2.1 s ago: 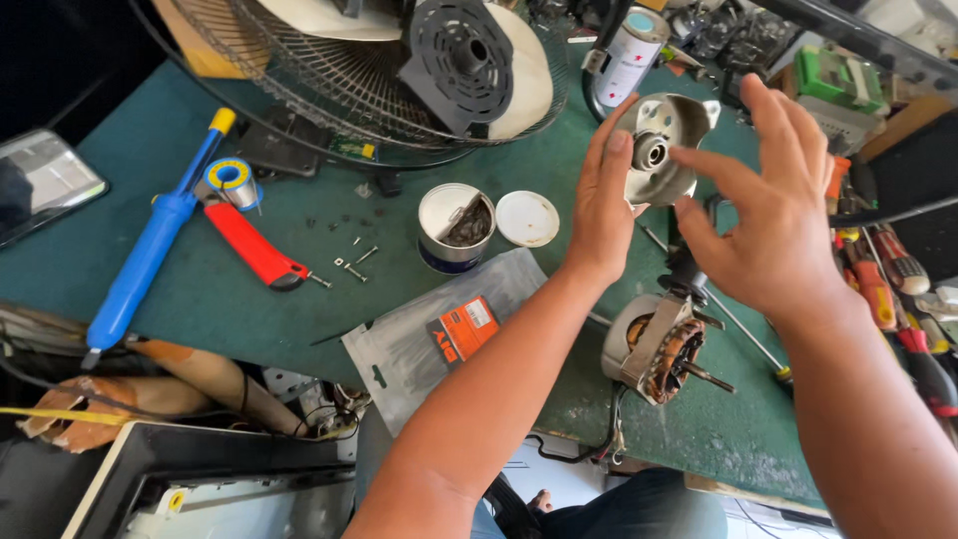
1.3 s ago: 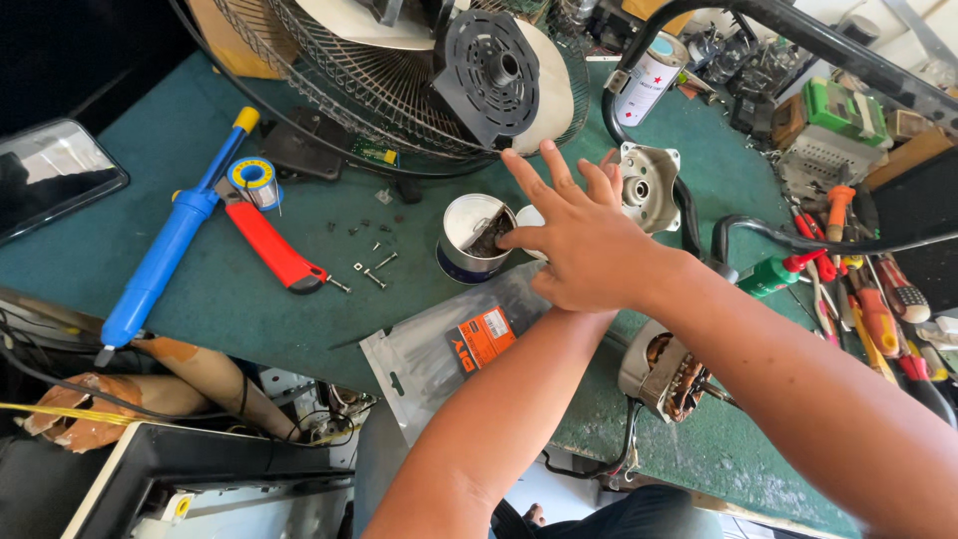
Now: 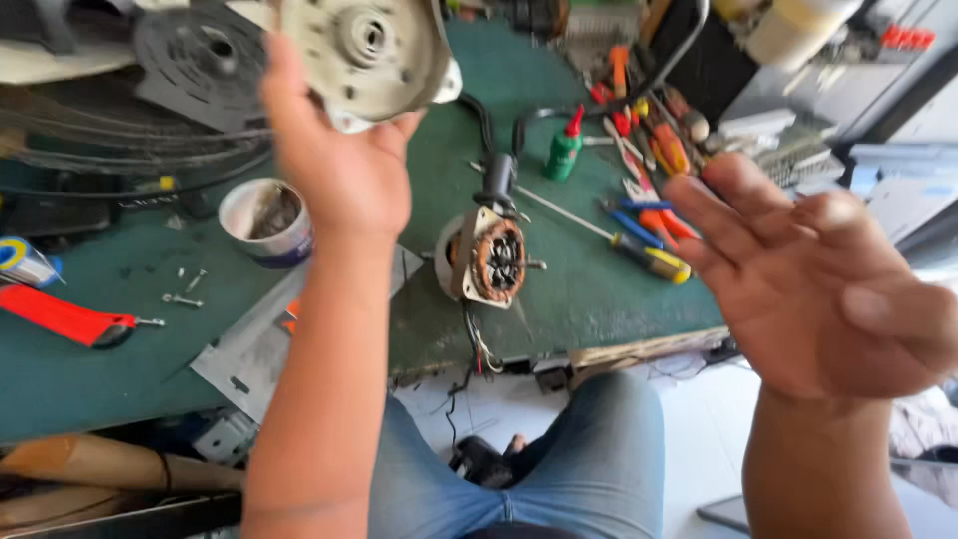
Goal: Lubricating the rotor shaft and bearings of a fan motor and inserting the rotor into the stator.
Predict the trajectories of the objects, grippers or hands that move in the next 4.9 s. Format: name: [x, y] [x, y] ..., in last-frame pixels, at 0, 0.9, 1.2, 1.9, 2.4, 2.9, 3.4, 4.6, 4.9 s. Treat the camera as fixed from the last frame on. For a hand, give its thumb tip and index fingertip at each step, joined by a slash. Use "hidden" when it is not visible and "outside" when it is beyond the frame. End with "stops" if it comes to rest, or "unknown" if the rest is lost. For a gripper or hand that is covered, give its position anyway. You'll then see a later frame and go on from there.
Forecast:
grey metal motor end cover: [364, 45] [491, 432] [502, 425] [502, 418] [507, 419] [512, 420] [400, 339] [360, 301] [361, 301]
left hand: [289, 75]/[320, 21] [441, 445]/[459, 390] [462, 445]/[474, 388] [465, 443]/[472, 384] [463, 443]/[474, 383] [467, 441]/[477, 382] [352, 372]/[357, 316] [320, 329]/[327, 284] [319, 330]/[329, 284]
right hand: [850, 324]/[800, 235] [569, 472]/[530, 446] [560, 469]/[519, 440] [548, 480]/[514, 435] [552, 474]/[519, 435] [559, 472]/[523, 432] [556, 301]/[553, 279] [520, 298]/[513, 268] [523, 302]/[520, 270]

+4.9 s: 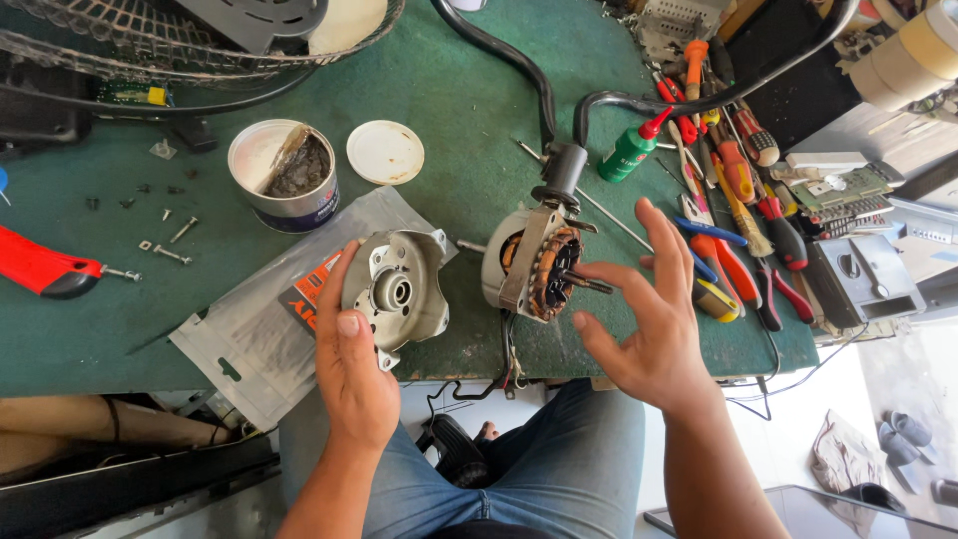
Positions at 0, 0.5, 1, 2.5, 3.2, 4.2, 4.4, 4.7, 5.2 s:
grey metal motor end cover: [395, 290] [398, 293] [397, 290] [402, 355] [418, 344] [400, 281] stops
green oil bottle with red nozzle: [629, 151] [629, 151] [629, 151] [686, 349] [704, 340] [654, 241] [651, 242] [653, 242] [668, 150]
left hand: [345, 323]/[354, 260] [343, 324]/[351, 262] [339, 317]/[346, 256] [336, 399]/[356, 317] [387, 372]/[374, 306] [353, 292]/[362, 246] stops
right hand: [580, 320]/[583, 283] [630, 289]/[636, 255] [627, 153]/[691, 117] [666, 391]/[720, 323] [671, 366]/[725, 312] [663, 258]/[647, 219] [662, 258]/[643, 219] [661, 264]/[645, 220] [662, 174]/[718, 117]

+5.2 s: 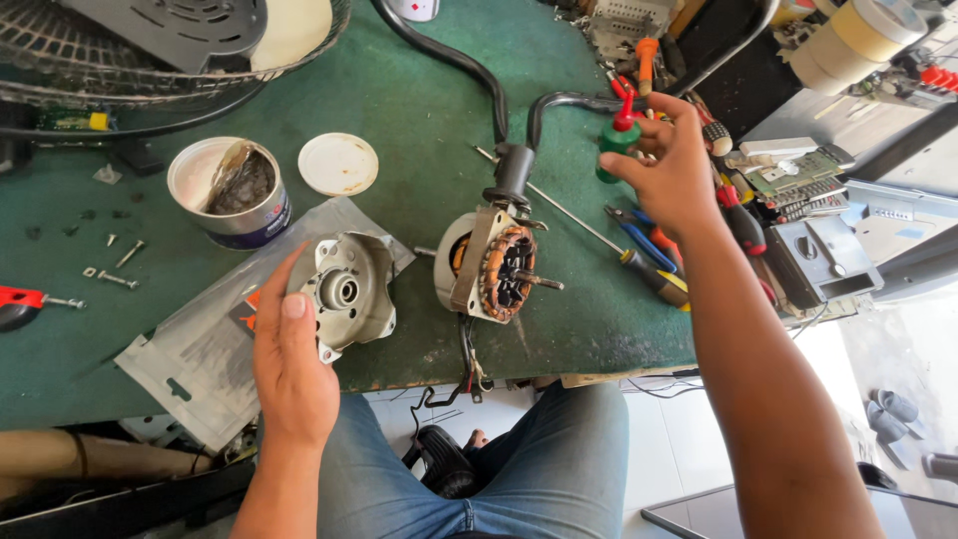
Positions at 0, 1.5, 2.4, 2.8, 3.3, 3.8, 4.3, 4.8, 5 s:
green oil bottle with red nozzle: [617, 145] [580, 161] stops
right hand: [611, 169]/[661, 110] [521, 335]/[525, 282] [538, 322]/[529, 273] [530, 331]/[519, 282] [529, 331]/[522, 281] [565, 354]/[534, 293] [541, 319]/[525, 282] [533, 308]/[523, 288] [533, 310]/[524, 285]

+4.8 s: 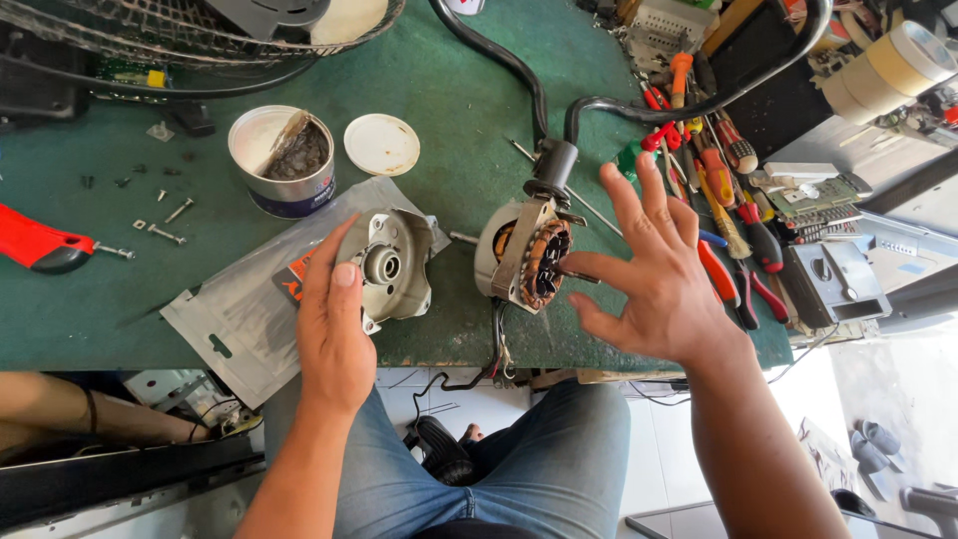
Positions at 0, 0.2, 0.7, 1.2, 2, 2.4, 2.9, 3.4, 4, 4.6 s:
grey metal motor end cover: [389, 266] [390, 267] [389, 266] [391, 267] [389, 265] [389, 266] [391, 266] [392, 266] [383, 272] [473, 376]
left hand: [344, 278]/[355, 231] [345, 276]/[356, 231] [343, 276]/[355, 231] [344, 276]/[355, 232] [343, 276]/[355, 231] [344, 277]/[356, 231] [343, 276]/[357, 231] [345, 276]/[360, 231] [333, 289]/[351, 235] [409, 408]/[439, 328]
right hand: [570, 301]/[562, 282] [569, 304]/[562, 279] [563, 311]/[558, 283] [572, 324]/[566, 273] [569, 320]/[564, 286] [565, 317]/[561, 279] [563, 324]/[564, 274] [561, 321]/[558, 284] [579, 343]/[586, 286] [487, 491]/[481, 394]

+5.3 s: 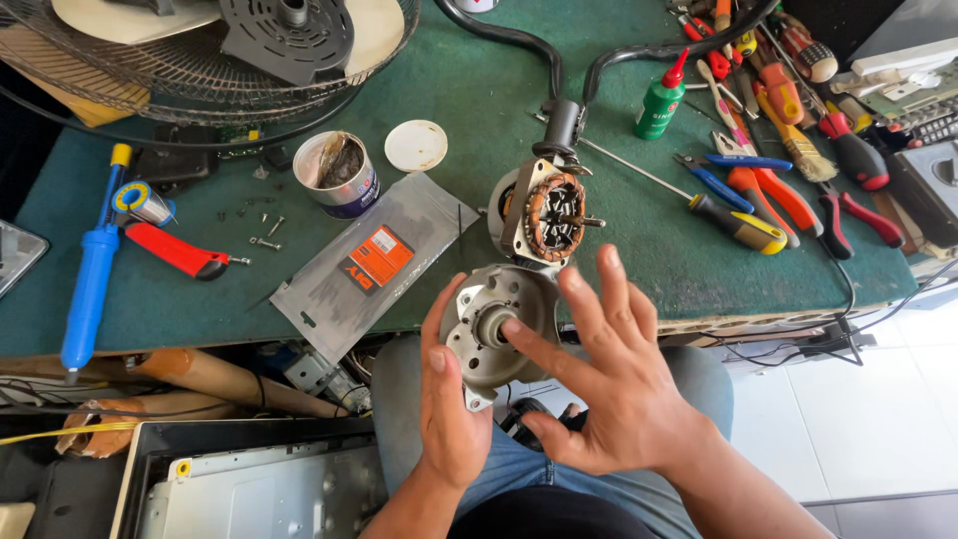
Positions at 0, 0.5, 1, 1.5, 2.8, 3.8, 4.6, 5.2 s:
grey metal motor end cover: [501, 325] [514, 333] [517, 336] [584, 365] [638, 226] [559, 331] [655, 316] [659, 251]
left hand: [434, 356]/[461, 289] [447, 359]/[475, 292] [449, 350]/[481, 295] [527, 356]/[579, 344] [440, 263]/[469, 268] [494, 347]/[501, 332] [603, 373]/[594, 340] [466, 251]/[464, 231]
right hand: [531, 434]/[512, 341] [547, 419]/[527, 346] [552, 426]/[528, 358] [588, 461]/[643, 324] [639, 281]/[717, 169] [683, 309]/[712, 264] [654, 366]/[712, 284] [685, 272]/[694, 213]

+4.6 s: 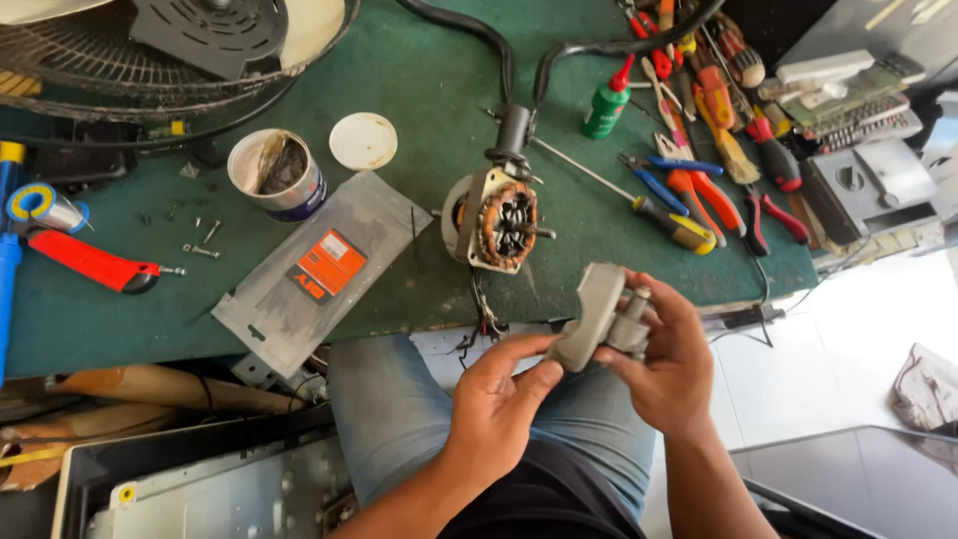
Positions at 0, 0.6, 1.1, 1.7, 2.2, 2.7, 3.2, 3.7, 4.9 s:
grey metal motor end cover: [602, 316] [605, 251] [576, 239] [538, 229] [524, 223] [520, 222] [512, 221] [514, 218] [549, 229]
left hand: [555, 373]/[546, 342] [421, 256]/[418, 234] [429, 256]/[424, 233] [470, 271]/[441, 218] [470, 267]/[443, 213] [473, 266]/[444, 213] [468, 265]/[442, 214] [465, 268]/[441, 215] [498, 266]/[474, 192]
right hand: [600, 360]/[652, 284] [628, 273]/[637, 214] [577, 278]/[616, 203] [542, 278]/[580, 199] [510, 291]/[544, 176] [509, 290]/[535, 175] [497, 291]/[520, 174] [505, 292]/[519, 175] [526, 299]/[564, 193]

